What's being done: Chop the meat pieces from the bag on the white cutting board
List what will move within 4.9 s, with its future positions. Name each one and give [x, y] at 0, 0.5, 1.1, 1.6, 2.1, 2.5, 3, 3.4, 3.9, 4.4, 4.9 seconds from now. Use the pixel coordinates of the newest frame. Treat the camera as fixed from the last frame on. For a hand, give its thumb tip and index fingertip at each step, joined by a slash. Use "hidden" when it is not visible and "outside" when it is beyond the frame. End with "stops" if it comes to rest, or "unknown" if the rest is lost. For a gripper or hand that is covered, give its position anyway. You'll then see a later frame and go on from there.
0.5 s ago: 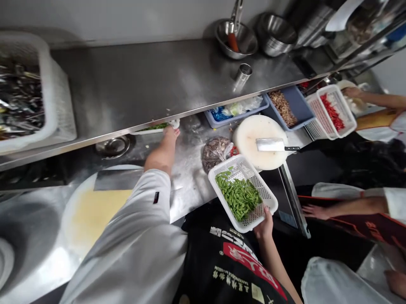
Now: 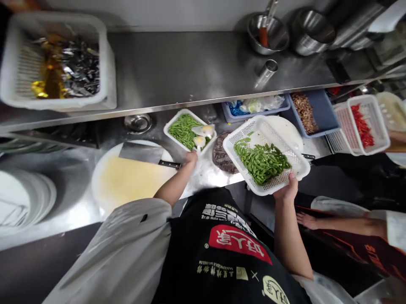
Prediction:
white perforated basket for green peppers: [265, 155] [232, 137] [189, 137] [183, 141] [212, 138] [214, 139] [208, 141] [206, 142] [203, 142] [208, 147] [203, 144]
small white tray of chopped green peppers: [179, 132] [187, 163] [161, 171] stops
clear bag of ginger and garlic: [199, 150] [202, 162] stops
right hand: [289, 173]/[287, 164] [252, 139]/[257, 125] [200, 148]/[201, 126] [197, 160]/[191, 141] [225, 146]/[235, 128] [240, 148]/[243, 140] [232, 147]/[236, 136] [230, 147]/[234, 137] [229, 148]/[232, 137] [222, 150]/[235, 133] [221, 147]/[232, 130]

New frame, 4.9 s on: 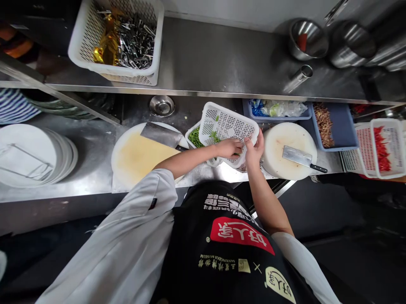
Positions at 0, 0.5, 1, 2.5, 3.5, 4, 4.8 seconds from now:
white perforated basket for green peppers: [228, 133] [229, 133] [230, 134] [224, 132] [228, 132] [228, 132] [225, 126]
left hand: [237, 155]/[238, 156] [239, 154]/[240, 155] [234, 151]/[235, 150] [221, 137]/[222, 137] [223, 134]/[222, 133] [219, 124]/[222, 119] [215, 138]/[219, 132]
right hand: [247, 139]/[259, 125] [246, 137]/[259, 124] [243, 139]/[260, 125] [232, 143]/[245, 126] [236, 139]/[253, 121] [236, 142]/[251, 125] [230, 147]/[240, 127]

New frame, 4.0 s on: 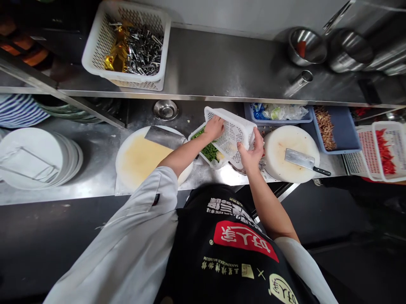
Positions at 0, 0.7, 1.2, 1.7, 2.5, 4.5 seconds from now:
white perforated basket for green peppers: [230, 135] [227, 129] [259, 138] [260, 159] [262, 184] [265, 82]
small white tray of chopped green peppers: [208, 146] [208, 146] [208, 146] [208, 146] [208, 146] [214, 184]
clear bag of ginger and garlic: [219, 157] [219, 157] [219, 157] [232, 150] [234, 149] [236, 208]
left hand: [222, 127]/[224, 122] [217, 141]/[221, 135] [214, 153]/[215, 151] [229, 153]/[229, 150] [222, 156]/[228, 145] [213, 210]/[210, 204]
right hand: [239, 144]/[254, 128] [233, 149]/[243, 130] [279, 155]/[288, 148] unknown

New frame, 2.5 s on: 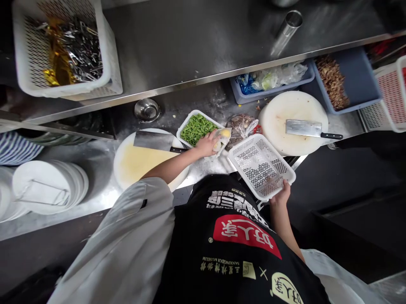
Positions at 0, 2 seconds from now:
white perforated basket for green peppers: [261, 166] [235, 47]
small white tray of chopped green peppers: [202, 133] [213, 175]
clear bag of ginger and garlic: [221, 139] [237, 195]
left hand: [214, 147]/[218, 133] [217, 200]/[213, 195]
right hand: [285, 180]/[281, 176] [266, 186]/[266, 186]

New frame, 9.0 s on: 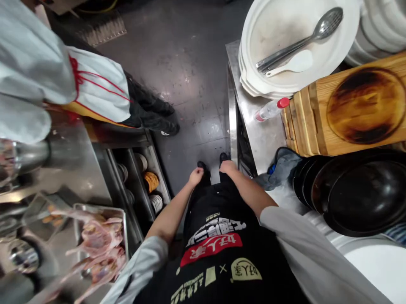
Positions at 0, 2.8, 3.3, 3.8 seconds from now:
dark cola bottle with red label: hidden [258, 124] [258, 130] [255, 132]
right hand: [214, 171]/[218, 168] [251, 124]/[266, 126] [252, 129]/[267, 132] [248, 133]/[263, 135]

